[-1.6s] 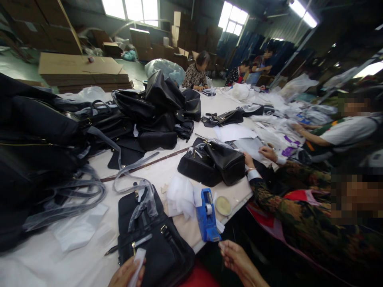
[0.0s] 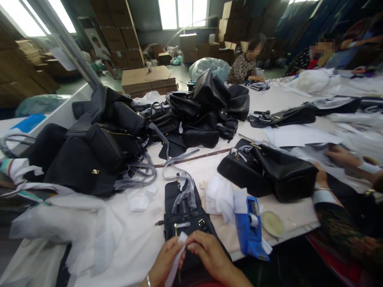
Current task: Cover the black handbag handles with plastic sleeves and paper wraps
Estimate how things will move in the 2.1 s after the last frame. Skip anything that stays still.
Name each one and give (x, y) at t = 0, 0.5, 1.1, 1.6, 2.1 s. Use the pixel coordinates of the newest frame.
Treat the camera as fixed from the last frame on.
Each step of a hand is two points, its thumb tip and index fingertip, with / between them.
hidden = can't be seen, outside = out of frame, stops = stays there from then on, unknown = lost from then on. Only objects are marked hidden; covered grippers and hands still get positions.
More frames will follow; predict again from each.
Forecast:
white paper wrap: (177, 257) (174, 257) (159, 260) (165, 257) (169, 265)
left hand: (183, 240)/(185, 248) (179, 243)/(183, 249) (164, 244)/(170, 247) (167, 241)/(174, 234) (171, 245)/(174, 236)
right hand: (194, 247)/(190, 251) (187, 243)/(182, 230) (167, 240)/(165, 237) (177, 232)/(174, 226) (168, 234)/(170, 238)

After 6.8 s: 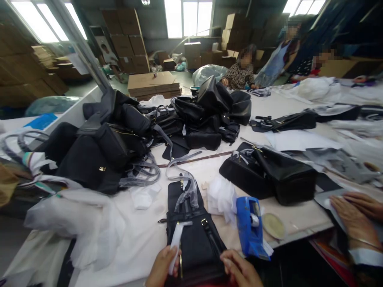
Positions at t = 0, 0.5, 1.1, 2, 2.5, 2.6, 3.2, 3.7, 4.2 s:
white paper wrap: (176, 243) (176, 245) (177, 245) (183, 240) (185, 237) (185, 236) (180, 242) stops
white paper wrap: hidden hidden hidden hidden hidden hidden hidden (218, 196) (195, 209)
right hand: (226, 261)/(221, 266) (179, 249)/(174, 253) (180, 246)/(179, 230) (187, 231)/(180, 219) (212, 188)/(207, 185) (213, 190)/(207, 187) (214, 230)/(208, 219) (216, 213)/(207, 201) (212, 211)/(206, 202)

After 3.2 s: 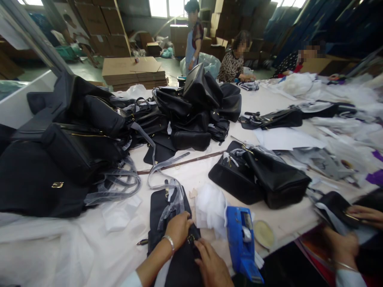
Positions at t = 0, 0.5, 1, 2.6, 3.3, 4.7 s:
white paper wrap: hidden (207, 209) (179, 232) (209, 267) (206, 268) (210, 259)
black handbag strap with gold buckle: (194, 249) (194, 249) hidden (212, 261) stops
left hand: (190, 222)/(191, 221) (196, 220)/(193, 226) (169, 242)/(165, 248) unknown
right hand: (202, 257)/(195, 243) (204, 230)/(194, 215) (199, 230)/(193, 218) (216, 252)/(214, 255) (212, 251)/(209, 252) (214, 245)/(211, 238)

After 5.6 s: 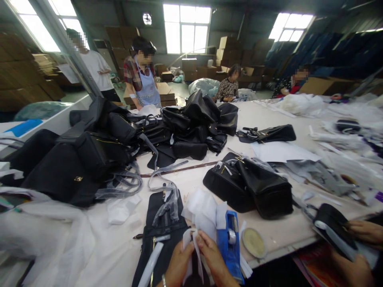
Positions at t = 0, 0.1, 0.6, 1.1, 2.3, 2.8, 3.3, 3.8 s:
white paper wrap: (191, 243) (191, 243) (193, 245) (193, 248) (199, 244) (202, 242) (203, 244) (198, 241)
black handbag strap with gold buckle: (195, 260) (194, 260) (195, 263) (199, 268) (200, 268) (205, 275) (199, 268) (199, 260)
left hand: (197, 241)/(200, 236) (197, 240)/(200, 235) (196, 239)/(202, 237) (199, 243)/(201, 241) (201, 245)/(201, 240) (200, 250)/(202, 241) (204, 240)/(203, 239) (202, 241)/(202, 237)
right hand: (198, 236)/(190, 232) (196, 238)/(190, 234) (197, 234)/(195, 240) (197, 237)/(196, 239) (201, 238)/(201, 241) (203, 235)/(205, 236) unknown

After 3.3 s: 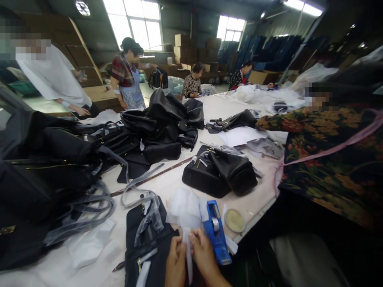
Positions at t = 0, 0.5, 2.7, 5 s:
white paper wrap: (188, 246) (183, 245) (185, 252) (193, 238)
black handbag strap with gold buckle: (188, 273) (187, 264) (186, 276) (199, 264)
left hand: (188, 242)/(188, 240) (187, 243)/(187, 239) (191, 253)/(192, 242) (191, 248)/(193, 236)

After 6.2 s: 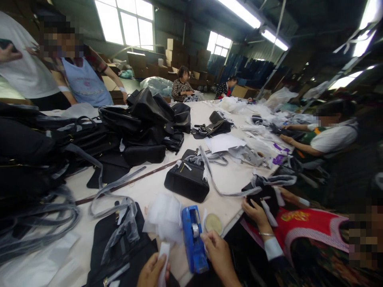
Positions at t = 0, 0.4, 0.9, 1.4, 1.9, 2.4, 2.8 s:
white paper wrap: (163, 259) (162, 265) (162, 272) stops
black handbag strap with gold buckle: (166, 279) (166, 286) outside stops
right hand: (204, 236)/(206, 246) (215, 237)/(216, 247) (205, 252)/(205, 256) (206, 263)/(207, 273) (206, 273)/(209, 286) (206, 278)/outside (208, 275)/outside

